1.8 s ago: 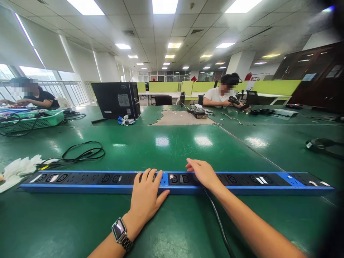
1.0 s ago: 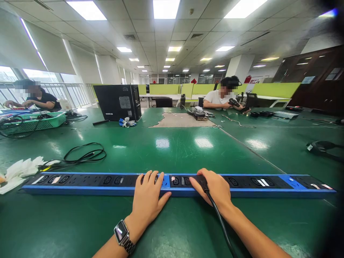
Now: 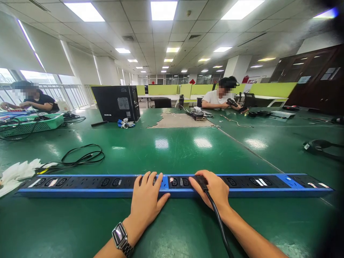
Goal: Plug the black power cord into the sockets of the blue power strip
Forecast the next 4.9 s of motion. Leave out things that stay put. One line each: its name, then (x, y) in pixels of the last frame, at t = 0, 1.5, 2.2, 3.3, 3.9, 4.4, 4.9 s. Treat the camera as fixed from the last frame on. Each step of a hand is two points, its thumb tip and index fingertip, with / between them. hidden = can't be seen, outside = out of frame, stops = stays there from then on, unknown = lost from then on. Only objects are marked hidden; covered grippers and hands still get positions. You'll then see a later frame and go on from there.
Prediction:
black power cord with plug: (213, 204) (214, 206) (221, 203) (221, 202) (217, 203) (212, 204) (212, 204)
right hand: (191, 177)/(195, 177) (192, 177)/(196, 176) (195, 175)/(198, 176) (193, 169)/(199, 178) (191, 173)/(198, 180) (189, 178)/(196, 178) (196, 185)/(194, 175)

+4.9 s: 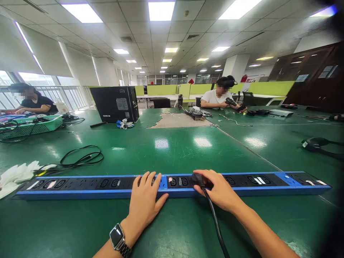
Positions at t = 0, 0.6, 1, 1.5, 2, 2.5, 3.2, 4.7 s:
right hand: (195, 185)/(193, 175) (196, 185)/(193, 178) (195, 185)/(191, 175) (197, 186)/(191, 178) (203, 187)/(192, 177) stops

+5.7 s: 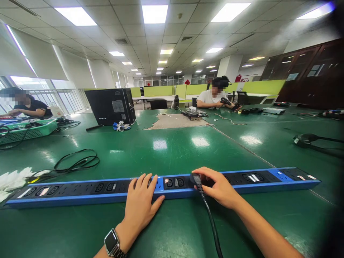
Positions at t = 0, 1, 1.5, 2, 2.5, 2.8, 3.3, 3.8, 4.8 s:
black power cord with plug: (207, 206) (183, 207) (157, 205) (144, 210) (142, 205) (146, 208) (149, 212) (152, 210) (152, 210)
left hand: (159, 193)/(157, 177) (192, 239)/(192, 228) (162, 202)/(167, 187) (150, 197)/(160, 186) (149, 192)/(155, 181) (154, 196)/(163, 189) (158, 200)/(168, 194) (157, 191)/(155, 176) (151, 188)/(158, 178)
right hand: (196, 185)/(191, 177) (186, 193)/(186, 189) (178, 191)/(180, 185) (181, 190)/(178, 182) (182, 188)/(179, 183) (182, 187)/(179, 185) (181, 187)/(179, 186) (182, 188)/(180, 189) (181, 188)/(180, 190)

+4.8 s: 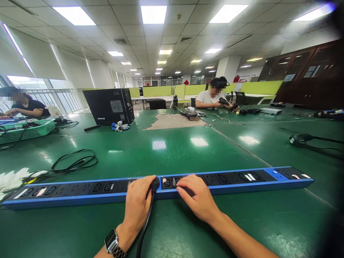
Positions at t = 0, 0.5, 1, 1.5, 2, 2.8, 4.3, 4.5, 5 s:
left hand: (149, 188)/(156, 177) (149, 189)/(155, 179) (152, 189)/(155, 177) (149, 188)/(155, 178) (149, 187)/(151, 176) (150, 189)/(156, 179) (147, 186)/(148, 175) (147, 186)/(151, 177) (151, 188)/(157, 178)
right hand: (179, 188)/(177, 189) (179, 187)/(177, 189) (180, 186)/(178, 186) (183, 184)/(180, 184) (182, 184)/(180, 186) (181, 185)/(179, 187) (181, 186)/(180, 189) (181, 186)/(180, 189) (167, 218)/(166, 223)

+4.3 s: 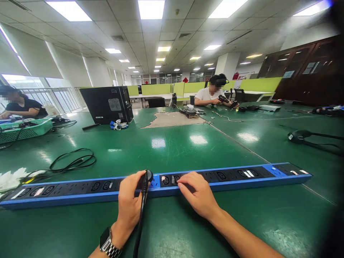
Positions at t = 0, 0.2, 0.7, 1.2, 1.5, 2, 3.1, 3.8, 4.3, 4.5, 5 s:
black power cord with plug: (143, 204) (148, 207) (152, 209) (148, 207) (139, 207) (119, 208) (108, 212) (110, 213) (108, 212) (108, 213) (104, 208)
left hand: (146, 184)/(146, 173) (146, 184)/(150, 175) (150, 186)/(155, 176) (152, 180)/(151, 172) (144, 177)/(142, 170) (127, 176)/(124, 170) (118, 181)/(118, 175) (123, 185)/(122, 177) (123, 186)/(122, 177) (124, 185)/(121, 178) (123, 180)/(120, 172)
right hand: (180, 184)/(178, 186) (180, 184)/(178, 187) (166, 215)/(164, 220) (159, 228)/(159, 232) (159, 226)/(159, 231) (165, 225)/(164, 231) (167, 223)/(166, 228) (166, 221)/(166, 226) stops

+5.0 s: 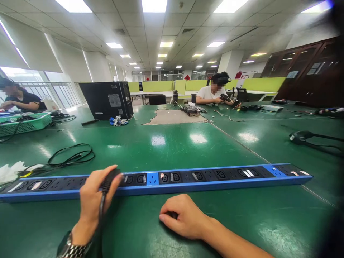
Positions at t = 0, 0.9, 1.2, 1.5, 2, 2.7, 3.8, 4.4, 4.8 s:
black power cord with plug: (102, 204) (153, 206) (147, 207) (150, 210) (149, 213) (150, 214) (160, 208) (211, 204) (203, 206)
left hand: (121, 176)/(118, 168) (159, 176)/(156, 171) (158, 178)/(155, 170) (157, 182)/(158, 171) (154, 178)/(153, 170) (155, 186)/(156, 172) (148, 187)/(148, 168) (150, 185)/(150, 171) (151, 186)/(152, 175)
right hand: (163, 218)/(161, 222) (161, 220)/(160, 222) (161, 221)/(160, 222) (161, 220)/(160, 221) (160, 215)/(158, 218) (161, 212)/(160, 217) (151, 172)/(154, 166) (189, 174)/(187, 169) (184, 177)/(184, 172)

